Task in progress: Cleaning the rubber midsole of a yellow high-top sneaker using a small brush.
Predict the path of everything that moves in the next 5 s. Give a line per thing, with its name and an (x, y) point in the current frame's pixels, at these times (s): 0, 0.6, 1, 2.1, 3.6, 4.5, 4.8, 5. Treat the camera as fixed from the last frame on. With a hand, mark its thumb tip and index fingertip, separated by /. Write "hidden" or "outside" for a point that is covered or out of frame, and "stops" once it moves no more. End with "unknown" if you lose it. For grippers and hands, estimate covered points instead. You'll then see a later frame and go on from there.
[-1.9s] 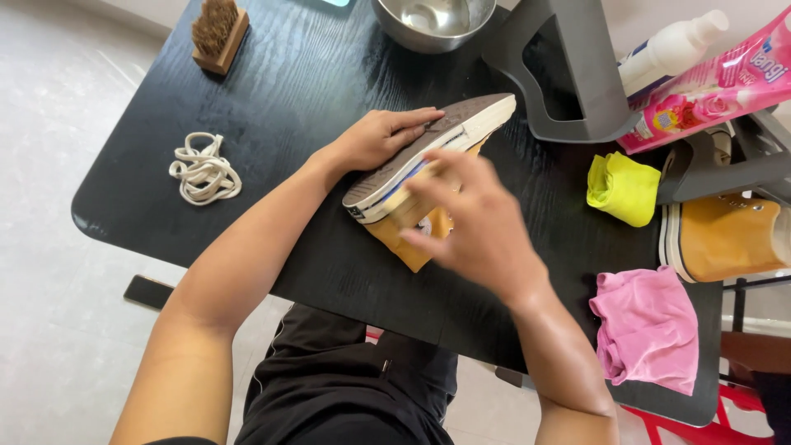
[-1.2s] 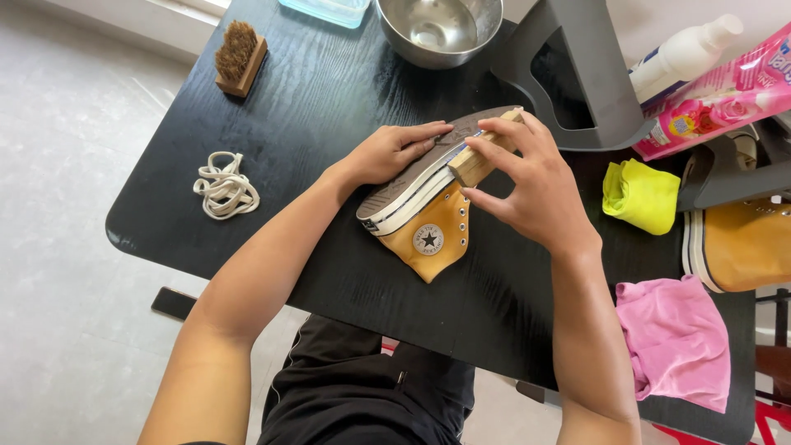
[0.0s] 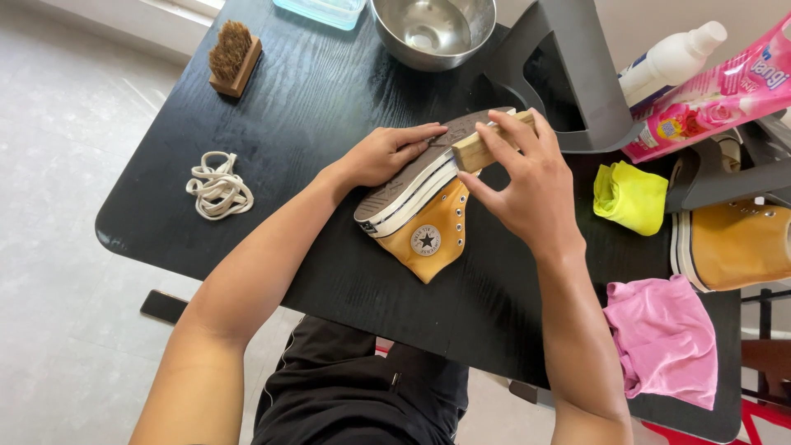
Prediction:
wooden brush with blue bristles: (493, 141) (437, 179) (458, 161) (469, 175) (404, 216) (404, 215) (397, 225) (401, 220)
right hand: (464, 172)/(480, 126) (423, 223)/(421, 171) (441, 202)/(441, 155) (462, 217)/(457, 172) (390, 259)/(390, 217) (393, 251)/(388, 211) (381, 262)/(381, 220) (390, 259)/(386, 218)

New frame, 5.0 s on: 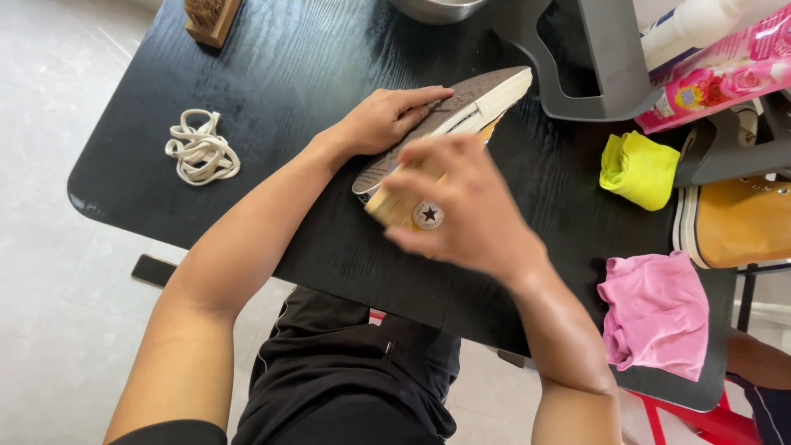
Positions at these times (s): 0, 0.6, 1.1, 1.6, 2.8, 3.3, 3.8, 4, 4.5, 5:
wooden brush with blue bristles: (400, 189) (462, 149) (460, 138) (498, 109) (483, 116) (438, 148) (491, 123) (475, 144) (477, 136) (490, 121)
right hand: (388, 230)/(385, 187) (445, 191)/(446, 149) (439, 185)/(436, 137) (469, 144)/(467, 104) (453, 157)/(458, 108) (421, 193)/(416, 148) (461, 156)/(468, 113) (451, 180)/(448, 139) (447, 181)/(444, 136) (462, 160)/(466, 111)

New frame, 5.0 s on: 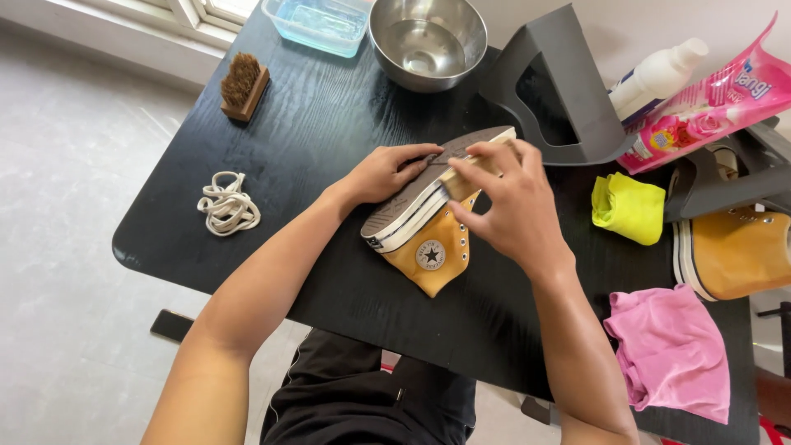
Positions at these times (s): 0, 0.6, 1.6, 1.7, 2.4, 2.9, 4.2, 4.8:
wooden brush with blue bristles: (476, 171) (475, 173) (484, 345) (485, 347) (475, 232) (480, 156) (519, 136) (517, 139)
right hand: (455, 206)/(454, 163) (456, 209)/(450, 168) (467, 432)/(485, 380) (473, 434)/(487, 387) (452, 306)/(473, 250) (459, 187)/(469, 150) (501, 156)/(543, 123) (500, 162)/(546, 108)

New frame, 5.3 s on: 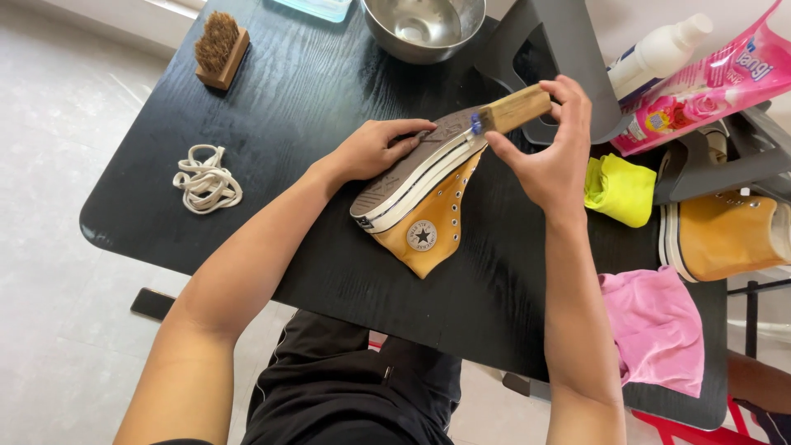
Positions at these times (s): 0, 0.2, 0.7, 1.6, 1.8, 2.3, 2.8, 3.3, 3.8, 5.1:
wooden brush with blue bristles: (512, 110) (500, 120) (491, 124) (506, 116) (501, 120) (514, 114) (512, 123) (512, 131) (496, 142) (510, 119)
right hand: (485, 137)/(544, 85) (476, 158)/(525, 96) (467, 164)/(506, 102) (489, 143)/(530, 101) (484, 149)/(521, 102) (493, 137)/(527, 110) (485, 155)/(527, 125) (482, 167)/(530, 138) (467, 183)/(519, 149) (483, 148)/(541, 134)

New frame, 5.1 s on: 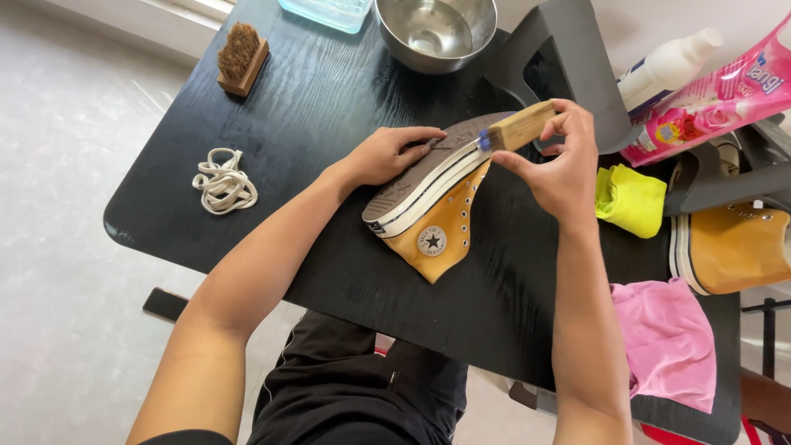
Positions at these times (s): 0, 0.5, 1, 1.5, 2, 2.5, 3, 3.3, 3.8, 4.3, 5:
wooden brush with blue bristles: (519, 127) (515, 128) (513, 130) (481, 146) (423, 188) (425, 182) (423, 189) (417, 231) (439, 358) (451, 376) (495, 147)
right hand: (492, 155)/(550, 142) (492, 158)/(549, 146) (491, 161)/(543, 151) (448, 180)/(501, 165) (409, 239)/(453, 210) (411, 226)/(455, 201) (411, 239)/(444, 205) (413, 283)/(426, 211) (441, 411)/(467, 316) (460, 439)/(496, 356) (471, 192)/(510, 120)

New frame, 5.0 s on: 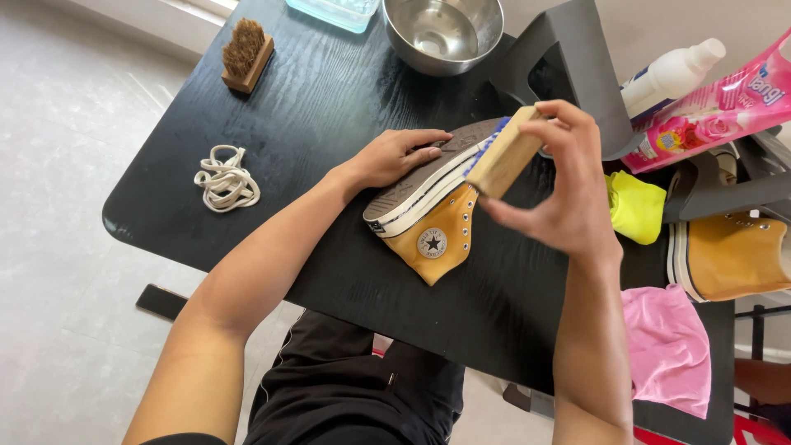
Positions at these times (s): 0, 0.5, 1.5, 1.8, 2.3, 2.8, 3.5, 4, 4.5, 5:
wooden brush with blue bristles: (504, 152) (517, 135) (517, 137) (516, 137) (520, 133) (530, 126) (507, 139) (521, 133) (527, 131) (514, 137)
right hand: (478, 197)/(521, 126) (495, 170)/(536, 110) (490, 173)/(536, 116) (488, 171)/(535, 118) (485, 165)/(539, 121) (496, 148)/(547, 116) (482, 178)/(528, 139) (494, 162)/(542, 141) (497, 162)/(544, 147) (492, 171)/(536, 150)

